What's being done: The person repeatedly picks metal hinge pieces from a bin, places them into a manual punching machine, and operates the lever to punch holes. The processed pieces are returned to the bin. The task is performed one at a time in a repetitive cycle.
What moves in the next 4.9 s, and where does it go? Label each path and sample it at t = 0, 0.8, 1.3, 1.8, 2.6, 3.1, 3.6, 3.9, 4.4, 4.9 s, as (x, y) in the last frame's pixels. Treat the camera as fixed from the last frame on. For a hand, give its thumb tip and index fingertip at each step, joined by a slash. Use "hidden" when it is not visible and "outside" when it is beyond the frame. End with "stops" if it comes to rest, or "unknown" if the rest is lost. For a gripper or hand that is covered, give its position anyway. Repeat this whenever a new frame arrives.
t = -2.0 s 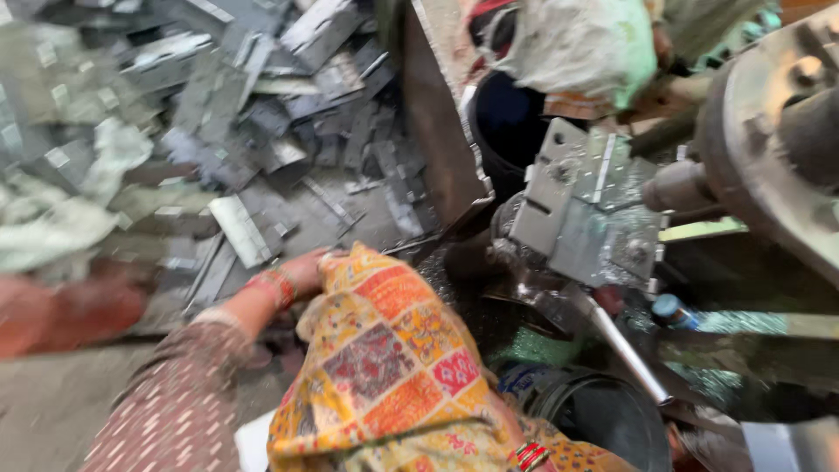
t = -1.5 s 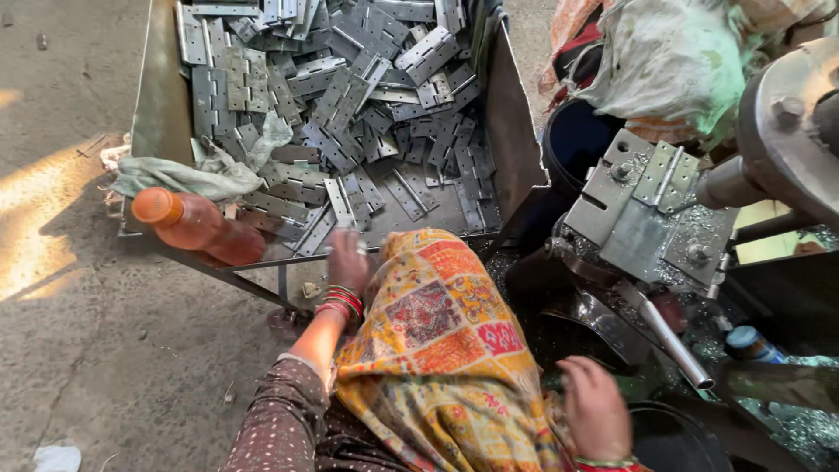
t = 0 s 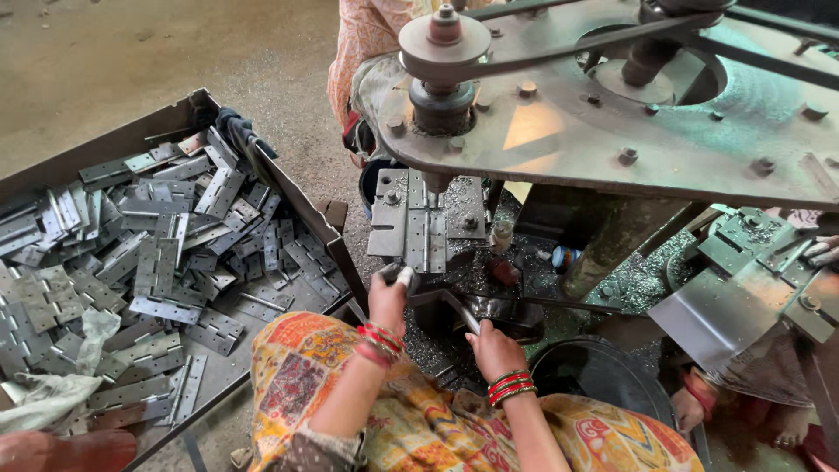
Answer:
metal press lever handle: (469, 319) (471, 322) (474, 326) (471, 330) (473, 322) (474, 322) (474, 340) (474, 317) stops
steel butt hinge: (426, 241) (425, 232) (423, 227) (425, 222) (430, 208) (430, 200) (426, 196) (430, 232) (444, 250) (414, 233)
left hand: (405, 274)/(401, 265) (425, 260)/(420, 244) (421, 257)/(419, 242) (424, 249)/(418, 239) (431, 235)/(426, 234) (423, 234)/(422, 231) (421, 222)/(419, 220) (429, 271)/(428, 264) (426, 251)/(419, 246) (422, 254)/(416, 227)
right hand: (468, 334)/(486, 335) (478, 350)/(489, 335) (474, 360)/(491, 346) (471, 359)/(491, 346) (473, 355)/(493, 341) (471, 360)/(493, 343) (470, 371)/(492, 347) (472, 333)/(491, 331) stops

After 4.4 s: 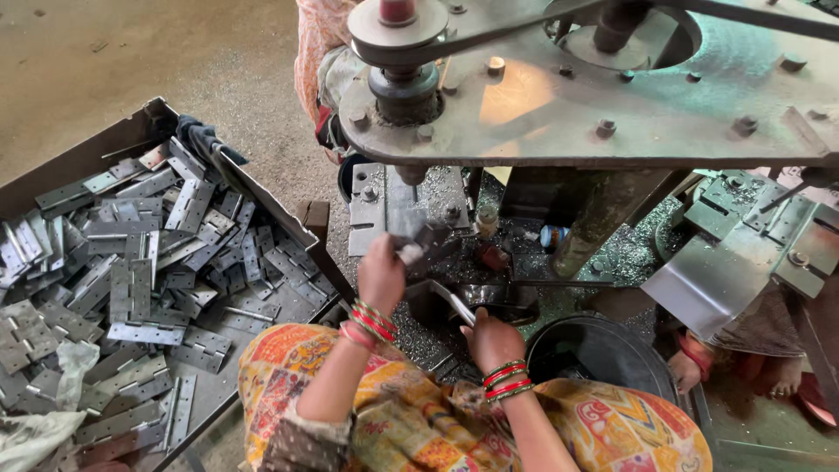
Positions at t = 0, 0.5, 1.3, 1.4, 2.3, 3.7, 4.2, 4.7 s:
metal press lever handle: (463, 309) (462, 308) (467, 329) (465, 331) (464, 306) (468, 314) (484, 313) (461, 310)
steel butt hinge: (427, 246) (395, 232) (405, 221) (406, 222) (404, 206) (393, 188) stops
steel butt hinge: hidden hidden hidden hidden hidden (160, 363) (195, 349) (199, 355)
left hand: (408, 250)/(401, 245) (406, 253)/(397, 225) (411, 252)/(397, 242) (409, 250)/(398, 239) (404, 239)/(400, 233) (245, 309)/(236, 299) (238, 335)/(206, 343) (228, 349)/(223, 347)
right hand: (464, 328)/(482, 324) (462, 327)/(481, 325) (466, 354)/(492, 348) (465, 374)/(485, 339) (464, 344)/(485, 327) (461, 321)/(478, 312) (478, 317)/(496, 310) (457, 313)/(472, 309)

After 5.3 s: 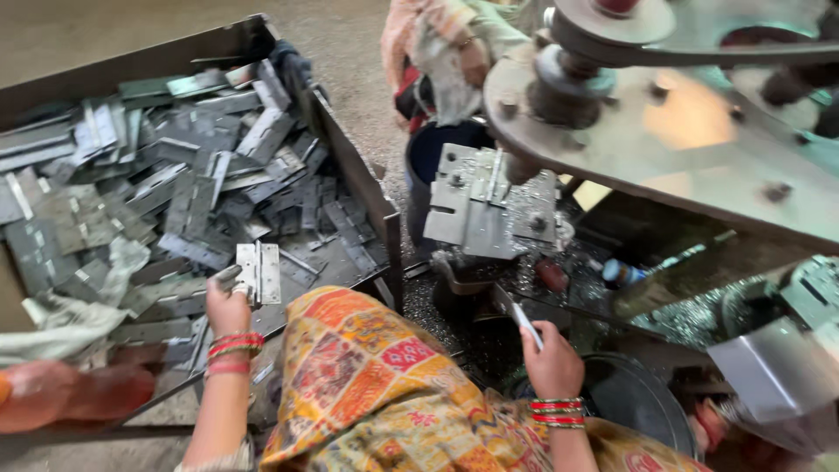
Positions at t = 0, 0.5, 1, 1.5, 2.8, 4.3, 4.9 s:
metal press lever handle: (527, 325) (525, 322) (523, 322) (509, 339) (509, 333) (530, 320) (528, 321)
steel butt hinge: (258, 273) (484, 235) (497, 222) (501, 217) (499, 194) (503, 197) (514, 233)
left hand: (243, 281)/(231, 265) (469, 248)/(469, 230) (491, 256)/(485, 235) (487, 250)/(482, 238) (487, 231)/(484, 224) (509, 228)/(488, 213) (506, 243)/(492, 231)
right hand: (527, 329)/(537, 327) (519, 331)/(533, 323) (518, 332)/(533, 324) (500, 378)/(525, 348) (499, 382)/(524, 353) (525, 335)/(545, 337) (523, 334)/(542, 337)

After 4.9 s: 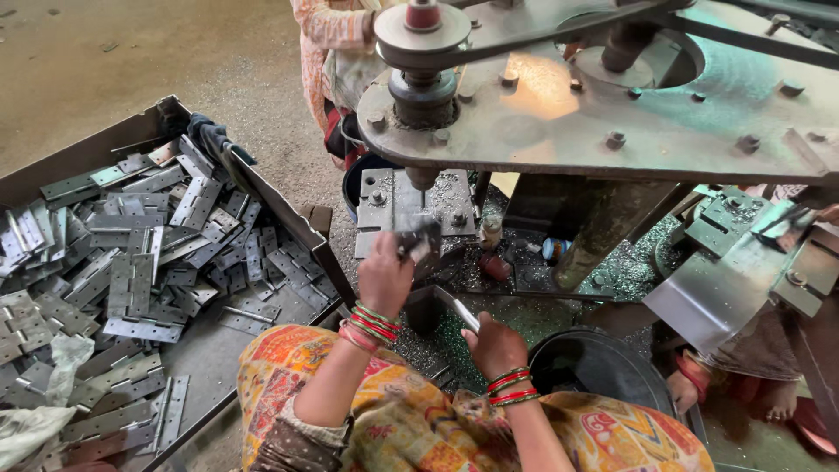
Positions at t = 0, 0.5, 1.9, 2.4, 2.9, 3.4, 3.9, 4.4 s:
metal press lever handle: (467, 316) (467, 316) (469, 338) (465, 316) (465, 318) (462, 329) (485, 309) (492, 306)
steel butt hinge: (421, 239) (390, 237) (410, 212) (414, 210) (410, 199) (404, 184) stops
left hand: (415, 249)/(400, 242) (401, 252)/(374, 229) (412, 240)/(404, 228) (415, 240)/(412, 234) (407, 230)/(406, 229) (406, 221)/(404, 223) (229, 363)/(205, 355) (158, 399)/(125, 399)
right hand: (464, 330)/(484, 328) (463, 333)/(483, 330) (468, 375)/(490, 347) (467, 353)/(490, 338) (464, 354)/(487, 339) (465, 369)/(485, 337) (479, 321)/(498, 307) (479, 305)/(497, 301)

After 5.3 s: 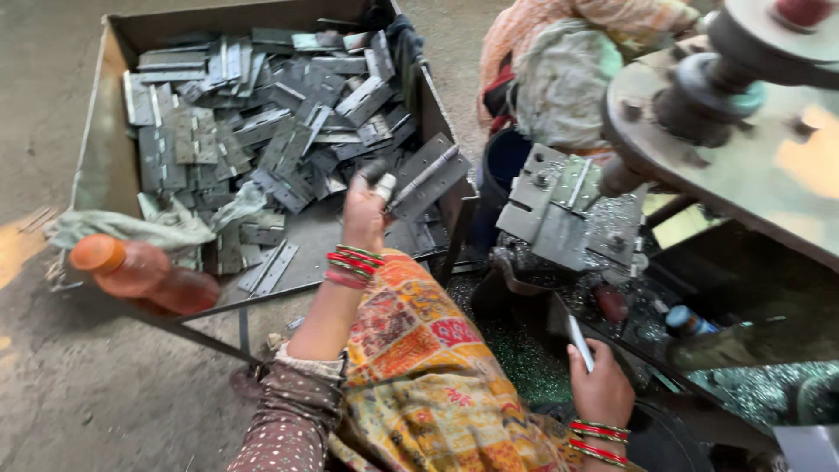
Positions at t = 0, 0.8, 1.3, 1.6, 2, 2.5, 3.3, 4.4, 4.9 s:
metal press lever handle: (579, 342) (580, 344) (577, 342) (569, 341) (556, 353) (570, 344) (551, 357) (562, 350) (577, 338)
steel butt hinge: (425, 177) (573, 252) (582, 242) (582, 235) (579, 203) (583, 218) (583, 211) (599, 189) (596, 205)
left hand: (391, 190)/(388, 179) (536, 276)/(523, 253) (555, 271)/(549, 260) (557, 260)/(551, 246) (551, 230)/(543, 212) (547, 236)/(542, 212) (561, 243)/(551, 235) (567, 219)/(562, 218) (558, 239)/(550, 242)
right hand: (574, 347)/(590, 343) (574, 348)/(590, 343) (571, 351)/(588, 343) (562, 366)/(581, 365) (541, 390)/(568, 376) (560, 370)/(584, 373) (532, 397)/(569, 375) (540, 394)/(576, 374) (566, 360)/(590, 364)

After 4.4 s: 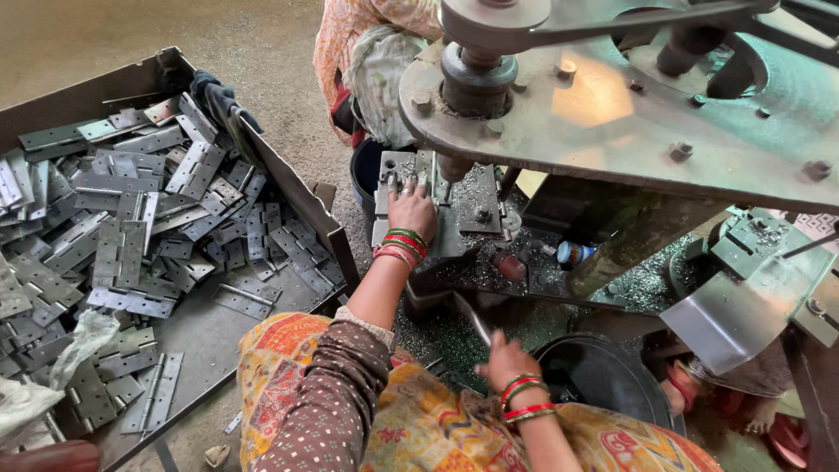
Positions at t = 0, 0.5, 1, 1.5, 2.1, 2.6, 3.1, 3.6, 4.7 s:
steel butt hinge: (433, 178) (432, 192) (440, 229) (417, 221) (434, 226) (432, 221) (431, 202) (427, 195) (425, 180)
left hand: (430, 209)/(427, 209) (428, 231)/(425, 236) (431, 243)/(424, 240) (408, 220)/(392, 198) (441, 254)/(427, 237) (437, 249)/(422, 233) (432, 230)/(424, 214) (427, 228)/(421, 222) (419, 228)/(409, 232)
right hand: (476, 375)/(499, 340) (481, 335)/(502, 328) (481, 329)/(498, 325) (480, 332)/(498, 328) (480, 332)/(498, 328) (471, 383)/(493, 343) (473, 377)/(496, 339) (472, 364)/(495, 340) (478, 370)/(501, 350)

